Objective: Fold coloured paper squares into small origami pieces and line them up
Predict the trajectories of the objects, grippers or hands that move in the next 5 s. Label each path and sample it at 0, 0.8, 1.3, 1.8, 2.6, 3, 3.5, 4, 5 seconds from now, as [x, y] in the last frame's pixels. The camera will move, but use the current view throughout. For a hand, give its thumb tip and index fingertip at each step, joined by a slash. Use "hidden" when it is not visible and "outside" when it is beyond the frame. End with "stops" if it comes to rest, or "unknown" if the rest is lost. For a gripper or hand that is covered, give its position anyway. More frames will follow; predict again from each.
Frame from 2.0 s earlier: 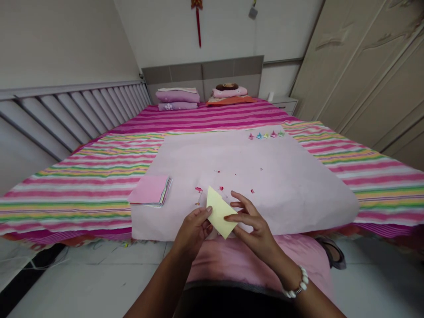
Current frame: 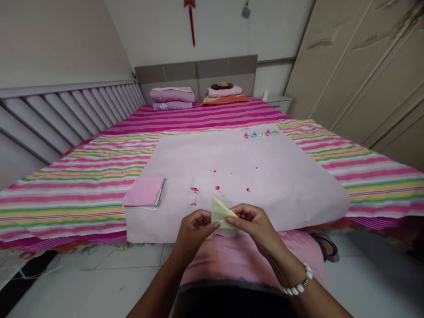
yellow origami paper: [223, 216] [226, 228] [228, 230] [225, 223] [222, 215] [223, 217] [227, 218] [227, 213] [224, 205]
left hand: [222, 223]/[217, 221] [220, 222]/[222, 222] [221, 224]/[223, 226] [222, 221]/[223, 223] [227, 216]/[230, 209] [219, 214]/[223, 220] [213, 216]/[226, 209] [222, 220]/[225, 209] [223, 214]/[223, 220]
right hand: [227, 219]/[229, 215] [228, 215]/[229, 223] [229, 216]/[230, 223] [227, 223]/[227, 218] [228, 217]/[221, 215] [232, 215]/[224, 205] [235, 211]/[230, 210] [229, 210]/[235, 192] [230, 212]/[231, 213]

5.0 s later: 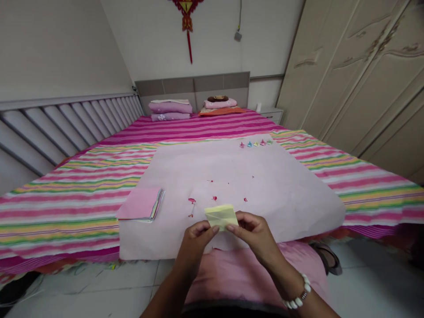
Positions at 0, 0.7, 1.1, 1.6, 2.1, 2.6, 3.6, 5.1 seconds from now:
yellow origami paper: [222, 217] [221, 221] [222, 221] [225, 224] [222, 225] [222, 228] [222, 224] [221, 231]
left hand: [221, 227]/[221, 232] [221, 229]/[217, 216] [218, 230]/[217, 231] [215, 233]/[216, 237] [213, 229]/[213, 231] [209, 232]/[220, 232] [214, 220]/[208, 206] [222, 228]/[222, 229]
right hand: [228, 224]/[229, 225] [226, 228]/[225, 231] [226, 227]/[225, 229] [226, 230]/[226, 231] [225, 231]/[224, 232] [225, 232]/[225, 232] [228, 223]/[230, 232] [225, 227]/[226, 229]

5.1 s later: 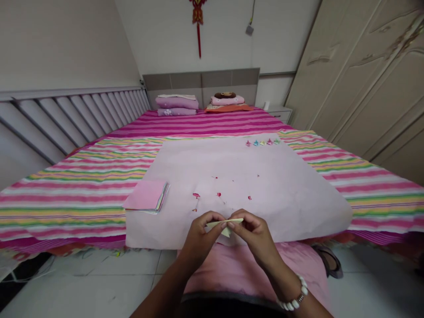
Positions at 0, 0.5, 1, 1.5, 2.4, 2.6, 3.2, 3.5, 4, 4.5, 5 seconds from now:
left hand: [226, 223]/[226, 224] [229, 225]/[228, 225] [228, 222]/[227, 229] [223, 224]/[224, 228] [230, 227]/[228, 217] [226, 224]/[228, 216] [223, 220]/[226, 217] [224, 221]/[222, 215] [225, 221]/[224, 224] [228, 230]/[225, 225] [224, 228]/[222, 222]
right hand: [230, 223]/[230, 224] [230, 223]/[232, 226] [233, 217]/[235, 222] [232, 217]/[231, 225] [231, 224]/[226, 226] [232, 224]/[222, 222] [235, 221]/[230, 219] [227, 220]/[229, 210] [228, 222]/[229, 207] [232, 218]/[234, 224] [229, 223]/[229, 214]

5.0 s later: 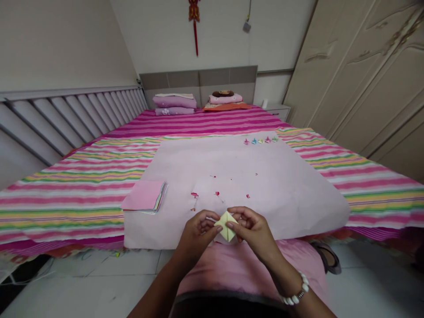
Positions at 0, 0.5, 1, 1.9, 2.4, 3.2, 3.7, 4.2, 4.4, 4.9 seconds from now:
yellow origami paper: [227, 225] [224, 224] [225, 225] [223, 222] [223, 223] [222, 222] [219, 218] [225, 225] [224, 226] [226, 229]
left hand: [222, 227]/[219, 221] [223, 228]/[219, 221] [223, 227]/[225, 223] [223, 229]/[222, 221] [219, 224]/[222, 222] [228, 226]/[227, 224] [217, 218]/[218, 224] [220, 222]/[222, 229] stops
right hand: [227, 222]/[227, 213] [226, 227]/[228, 220] [229, 225]/[229, 223] [227, 225]/[229, 220] [227, 223]/[224, 223] [227, 220]/[229, 225] [226, 222]/[230, 230] [228, 218]/[229, 229] [227, 219]/[229, 229] [224, 228]/[223, 224]

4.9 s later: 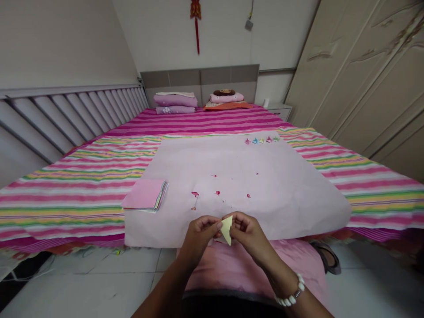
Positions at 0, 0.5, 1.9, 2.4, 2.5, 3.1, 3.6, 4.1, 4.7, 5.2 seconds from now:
yellow origami paper: [227, 228] [224, 225] [223, 219] stops
left hand: [222, 222]/[222, 223] [223, 224]/[225, 215] [222, 209]/[222, 221] [224, 221]/[217, 215] [224, 223]/[218, 218] [223, 220]/[217, 218] [224, 224]/[216, 221] [227, 222]/[222, 223] [222, 221]/[224, 223] [227, 225]/[221, 222]
right hand: [225, 228]/[224, 224] [226, 221]/[221, 219] [219, 220]/[226, 233] [225, 220]/[227, 210] [225, 220]/[227, 211] [225, 222]/[222, 215] [223, 224]/[225, 219] [225, 222]/[225, 221] [228, 226]/[229, 224] [228, 221]/[228, 218]

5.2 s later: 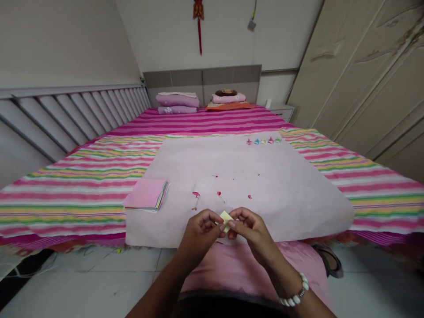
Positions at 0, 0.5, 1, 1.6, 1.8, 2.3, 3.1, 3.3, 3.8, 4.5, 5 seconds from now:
yellow origami paper: [226, 221] [225, 218] [221, 213] [230, 222] [226, 223] [226, 224] [227, 223] [226, 222] [228, 222] [226, 226] [224, 216]
left hand: [228, 226]/[222, 222] [223, 218]/[223, 227] [225, 217]/[224, 222] [222, 215]/[224, 218] [226, 221]/[226, 221] [226, 222]/[224, 221] [227, 224]/[219, 221] [228, 225]/[221, 216] [224, 222]/[227, 223] [226, 219]/[222, 227] [217, 218]/[217, 216]
right hand: [229, 222]/[229, 219] [228, 219]/[230, 226] [231, 220]/[228, 214] [229, 223]/[233, 225] [226, 225]/[228, 225] [229, 223]/[229, 222] [233, 226]/[228, 213] [229, 226]/[229, 224] [228, 225]/[229, 225] [228, 219]/[230, 226] [229, 213]/[232, 213]

